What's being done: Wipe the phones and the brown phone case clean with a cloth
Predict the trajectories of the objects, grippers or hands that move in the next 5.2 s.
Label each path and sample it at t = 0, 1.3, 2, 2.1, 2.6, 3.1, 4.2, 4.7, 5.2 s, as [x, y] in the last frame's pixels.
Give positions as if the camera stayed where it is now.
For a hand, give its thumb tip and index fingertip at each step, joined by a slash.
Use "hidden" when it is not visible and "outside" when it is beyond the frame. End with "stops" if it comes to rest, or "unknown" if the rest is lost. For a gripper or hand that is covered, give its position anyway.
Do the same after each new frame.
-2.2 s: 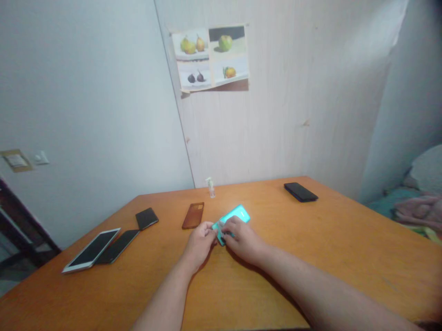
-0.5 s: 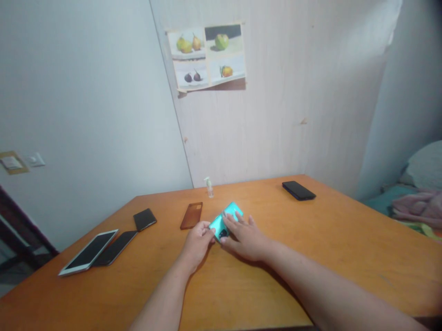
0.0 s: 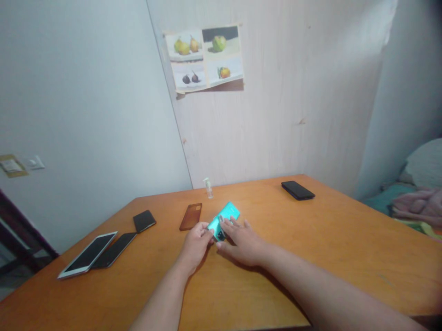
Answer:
turquoise-backed smartphone: [224, 220] [225, 219] [224, 222] [223, 222] [229, 226] [230, 227] [226, 233] [228, 229] [228, 233]
small white cloth: [223, 221] [217, 220] [236, 223] [240, 213] [245, 210] hidden [225, 227] [218, 240] [229, 224]
left hand: [216, 230]/[214, 231] [217, 231]/[215, 232] [216, 230]/[214, 231] [214, 230]/[213, 229] [212, 236]/[214, 232] [216, 240]/[217, 235] [220, 246]/[214, 224] [224, 244]/[214, 222] [223, 246]/[213, 220]
right hand: [218, 244]/[220, 221] [221, 241]/[215, 221] [237, 223]/[236, 224] [241, 215]/[240, 216] [246, 209]/[246, 210] unknown

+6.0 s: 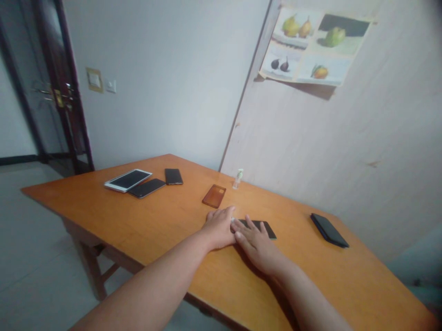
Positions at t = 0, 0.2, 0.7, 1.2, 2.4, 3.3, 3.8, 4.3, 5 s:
small white cloth: [233, 222] [257, 219] [261, 222] [270, 225] [236, 224] [235, 219] [234, 220] [239, 218] [246, 221]
left hand: [240, 235]/[236, 210] [240, 238]/[236, 210] [241, 239]/[238, 216] [240, 238]/[237, 217] [239, 236]/[236, 219] [238, 235]/[237, 215] [238, 235]/[236, 212] stops
right hand: [241, 233]/[236, 223] [255, 228]/[252, 221] [257, 230]/[255, 224] [265, 232]/[263, 229] [246, 234]/[241, 226] [242, 230]/[237, 220] [241, 231]/[236, 221] [244, 229]/[240, 219] [248, 233]/[244, 224]

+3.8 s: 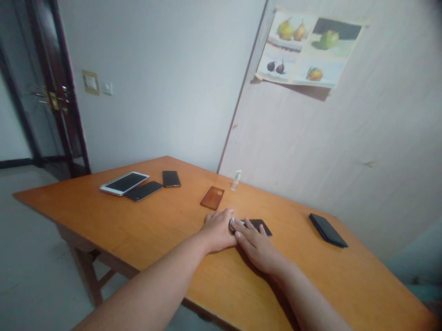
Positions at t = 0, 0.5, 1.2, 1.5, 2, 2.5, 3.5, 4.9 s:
small white cloth: [233, 222] [237, 219] [244, 223] [245, 223] [251, 231] [251, 230] [241, 227] [258, 222]
right hand: [240, 233]/[235, 223] [242, 231]/[238, 221] [247, 235]/[243, 225] [249, 238]/[245, 228] [253, 247]/[247, 239] [256, 247]/[250, 243] [246, 238]/[240, 233] [262, 228]/[259, 226]

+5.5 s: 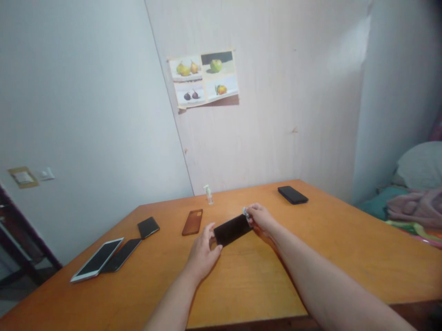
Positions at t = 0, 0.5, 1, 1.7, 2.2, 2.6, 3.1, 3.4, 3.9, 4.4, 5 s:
small white cloth: [246, 213] [237, 217] [240, 219] [226, 224] [244, 219] [243, 219] [230, 226] [244, 217] [254, 218] [252, 223] [252, 223]
left hand: [219, 248]/[217, 227] [219, 242]/[222, 232] [220, 243]/[224, 233] [221, 244]/[225, 235] [221, 246]/[226, 236] [221, 246]/[226, 238] [221, 245]/[226, 237] [221, 245]/[226, 238] [220, 243]/[225, 238] [218, 242]/[221, 237] [218, 241]/[221, 237]
right hand: [245, 209]/[248, 214] [235, 218]/[236, 221] [241, 215]/[241, 219] [227, 223]/[226, 227] [244, 215]/[245, 221] [244, 215]/[246, 221] [232, 224]/[232, 229] [245, 215]/[244, 220] [252, 212]/[254, 219] [252, 218]/[252, 224] [251, 219]/[252, 224]

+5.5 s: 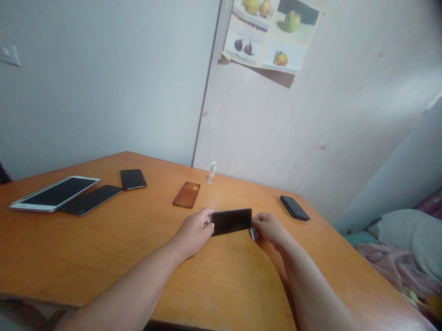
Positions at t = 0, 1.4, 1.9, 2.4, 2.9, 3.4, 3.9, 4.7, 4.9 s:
turquoise-backed smartphone: [231, 221] [237, 222] [237, 222] [231, 220] [226, 219] stops
small white cloth: [252, 233] [220, 214] [218, 217] [221, 217] [239, 215] [232, 216] [237, 215] [231, 217] [229, 216]
left hand: [213, 226]/[217, 223] [216, 231]/[224, 228] [216, 229]/[220, 229] [215, 230]/[219, 227] [213, 224]/[216, 209] [214, 235]/[216, 216] [215, 234]/[208, 222] [215, 234]/[210, 216] [215, 234]/[210, 216]
right hand: [251, 220]/[254, 226] [224, 220]/[218, 219] [226, 222]/[219, 221] [227, 222]/[224, 222] [242, 216]/[242, 215] [234, 218]/[233, 220] [241, 214]/[243, 215] [237, 219]/[232, 218] [233, 223]/[227, 218]

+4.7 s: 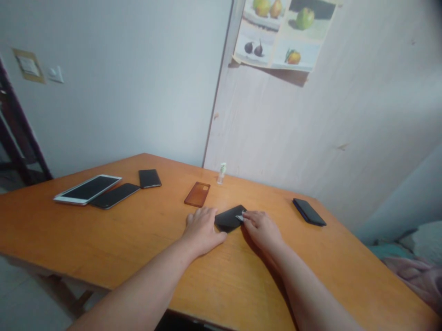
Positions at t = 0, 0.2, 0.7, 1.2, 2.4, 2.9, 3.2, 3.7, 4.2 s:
turquoise-backed smartphone: [231, 219] [231, 218] [231, 217] [235, 220] [241, 221] stops
small white cloth: [240, 217] [238, 216] [231, 221] [225, 225] [222, 220] [221, 225] [224, 228] [222, 222] [224, 221]
left hand: [224, 233]/[219, 215] [224, 233]/[219, 215] [224, 232]/[220, 215] [227, 235]/[222, 216] [226, 237]/[221, 205] [227, 235]/[218, 202] [226, 238]/[218, 201] [227, 237]/[219, 202] [227, 236]/[222, 207]
right hand: [246, 220]/[241, 218] [241, 223]/[236, 218] [236, 231]/[233, 221] [231, 233]/[225, 225] [228, 226]/[223, 218] [225, 229]/[215, 225] [230, 231]/[220, 234] [232, 226]/[223, 222] [231, 225]/[224, 219]

